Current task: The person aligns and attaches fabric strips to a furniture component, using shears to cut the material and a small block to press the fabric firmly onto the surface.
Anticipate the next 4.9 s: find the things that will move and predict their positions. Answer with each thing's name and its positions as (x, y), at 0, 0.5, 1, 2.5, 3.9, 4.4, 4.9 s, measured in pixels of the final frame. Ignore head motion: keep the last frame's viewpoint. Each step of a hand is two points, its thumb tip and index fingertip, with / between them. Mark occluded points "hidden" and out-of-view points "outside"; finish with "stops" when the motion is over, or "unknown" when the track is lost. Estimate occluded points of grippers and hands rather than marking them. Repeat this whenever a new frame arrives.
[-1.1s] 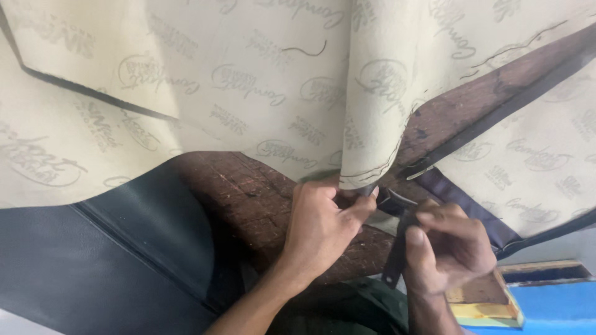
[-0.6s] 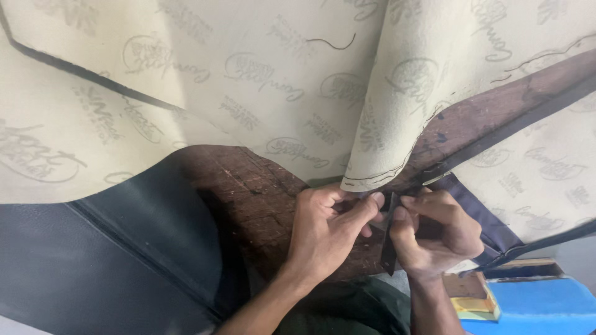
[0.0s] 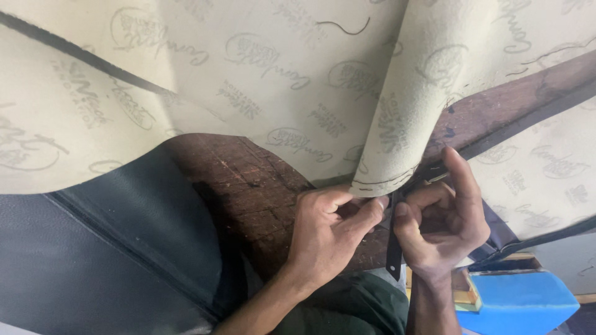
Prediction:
cream printed upholstery panel with stitched edge: (414, 88) (410, 97) (417, 98) (407, 103) (415, 96) (420, 99) (420, 99)
left hand: (380, 203)/(384, 197) (372, 207)/(378, 200) (373, 210)/(378, 207) (355, 219)/(360, 212) (373, 209)/(372, 203) (369, 212)/(371, 207) (361, 216)/(363, 213)
right hand: (401, 204)/(452, 154) (400, 206)/(456, 151) (397, 208)/(442, 149) (394, 213)/(444, 144) (403, 223)/(472, 179) (395, 213)/(459, 149) (394, 208)/(454, 146)

